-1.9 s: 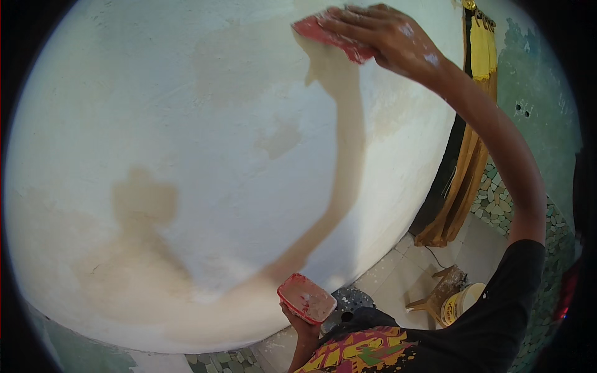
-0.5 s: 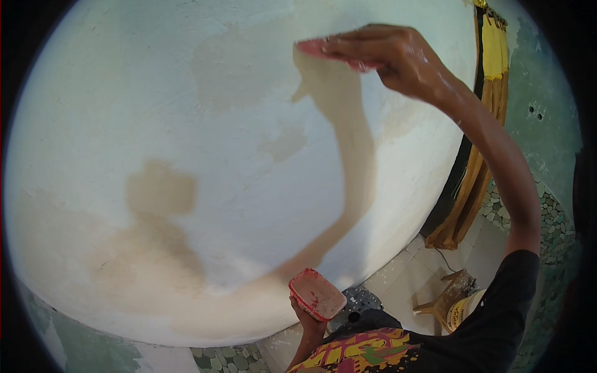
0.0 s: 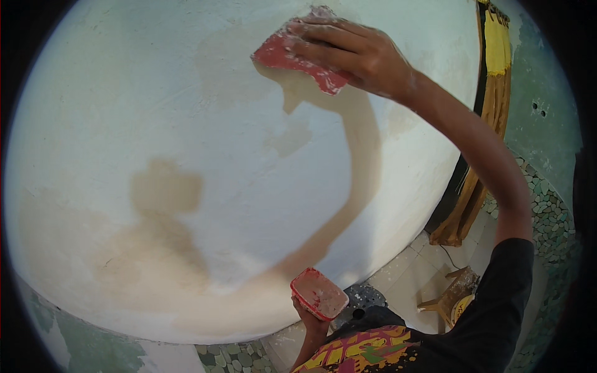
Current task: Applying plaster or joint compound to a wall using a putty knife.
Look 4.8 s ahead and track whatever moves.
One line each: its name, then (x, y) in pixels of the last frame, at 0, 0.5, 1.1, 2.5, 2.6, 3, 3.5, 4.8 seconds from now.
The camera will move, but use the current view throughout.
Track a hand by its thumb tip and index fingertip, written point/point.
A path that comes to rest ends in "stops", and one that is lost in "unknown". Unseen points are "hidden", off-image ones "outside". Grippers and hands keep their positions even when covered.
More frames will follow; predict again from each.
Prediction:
red plastic putty scraper: (300, 52) (366, 48) (367, 42) (370, 48) (386, 43) (374, 34) (367, 48) (380, 25)
right hand: (321, 65)/(290, 49) (375, 59)/(353, 38) (382, 58)/(357, 41) (391, 62)/(365, 44) (402, 58)/(378, 40) (398, 40)/(367, 27) (401, 57)/(366, 37) (383, 30)/(366, 11)

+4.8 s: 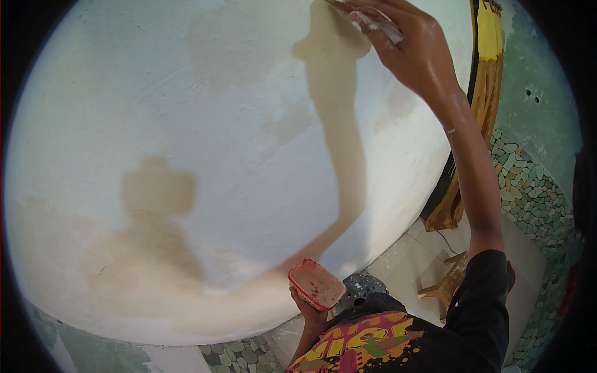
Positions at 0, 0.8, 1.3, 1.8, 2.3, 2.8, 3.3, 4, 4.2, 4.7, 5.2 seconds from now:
red plastic putty scraper: (366, 16) outside (331, 9) (363, 23) (350, 24) (341, 32) (327, 42) (340, 32) (342, 25) (339, 39) (320, 6)
right hand: (369, 20)/(351, 2) outside (353, 27)/(313, 9) (378, 32)/(334, 8) (357, 33)/(335, 11) (351, 42)/(312, 18) (339, 44)/(301, 26) (337, 36)/(315, 21) (349, 37)/(324, 20) (338, 45)/(311, 25) (320, 17)/(288, 1)

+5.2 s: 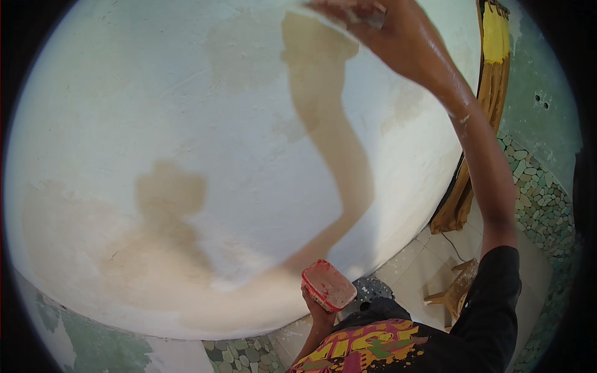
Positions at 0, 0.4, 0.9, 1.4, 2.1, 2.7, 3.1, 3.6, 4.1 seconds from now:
red plastic putty scraper: (343, 10) (330, 38) (316, 59) (286, 42) (300, 41) (266, 92) (246, 134) (232, 108) (215, 123)
right hand: (343, 20)/(312, 4) (352, 45)/(316, 35) (332, 56)/(300, 56) (298, 48)/(276, 42) (318, 49)/(287, 39) (285, 105)/(250, 90) (256, 144)/(241, 138) (251, 109)/(221, 107) (225, 129)/(216, 131)

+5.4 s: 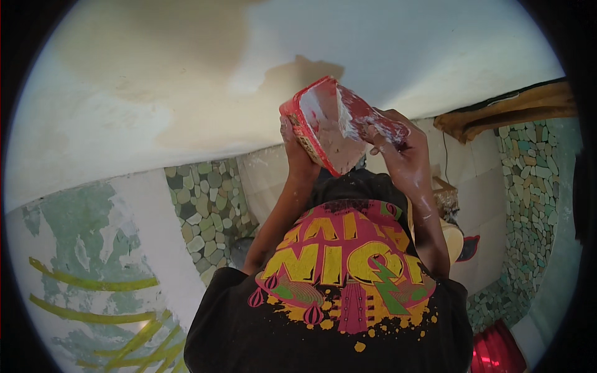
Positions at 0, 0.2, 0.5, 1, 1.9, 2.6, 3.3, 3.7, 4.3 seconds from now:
red plastic putty scraper: (367, 117) (353, 127) (352, 127) (358, 127) (362, 122) (366, 120) (380, 122) (370, 121) (368, 127)
red plastic tub of plaster: (323, 126) (320, 127) (319, 127) (314, 127) (324, 118) (332, 117) (319, 121) (319, 121) (326, 124)
left hand: (278, 118)/(304, 100) (278, 122)/(303, 103) (274, 128)/(301, 101) (271, 136)/(291, 106) (304, 123)/(295, 103) (279, 125)/(305, 94) (268, 136)/(288, 106) (274, 130)/(298, 111) (283, 130)/(309, 117)
right hand: (372, 130)/(367, 114) (364, 147)/(358, 123) (363, 151)/(357, 124) (363, 153)/(356, 127) (365, 152)/(360, 125) (380, 139)/(370, 110) (380, 148)/(374, 129) (371, 147)/(363, 125) (369, 156)/(363, 136)

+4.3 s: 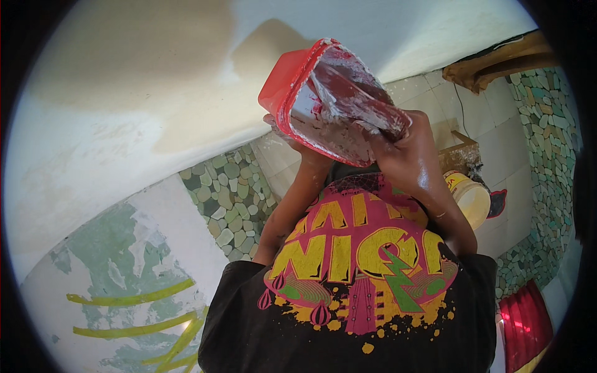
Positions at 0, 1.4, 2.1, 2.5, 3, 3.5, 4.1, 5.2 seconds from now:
left hand: (279, 117)/(304, 97) (264, 108)/(301, 77) (262, 101)/(303, 75) unknown

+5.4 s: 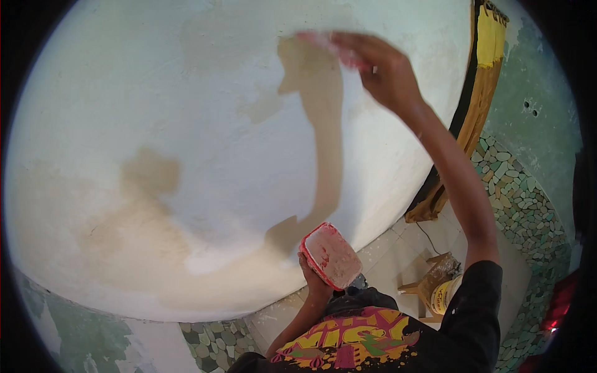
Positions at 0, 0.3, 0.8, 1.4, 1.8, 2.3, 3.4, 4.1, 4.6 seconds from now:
red plastic putty scraper: (333, 48) (339, 47) (338, 13) outside (329, 12) (335, 77) (352, 59) (294, 109) (323, 120)
right hand: (362, 62)/(333, 36) (355, 52)/(338, 35) (368, 29)/(338, 9) outside (357, 18)/(322, 7) (346, 89)/(329, 70) (353, 72)/(341, 46) (316, 126)/(301, 91) (334, 129)/(316, 113)

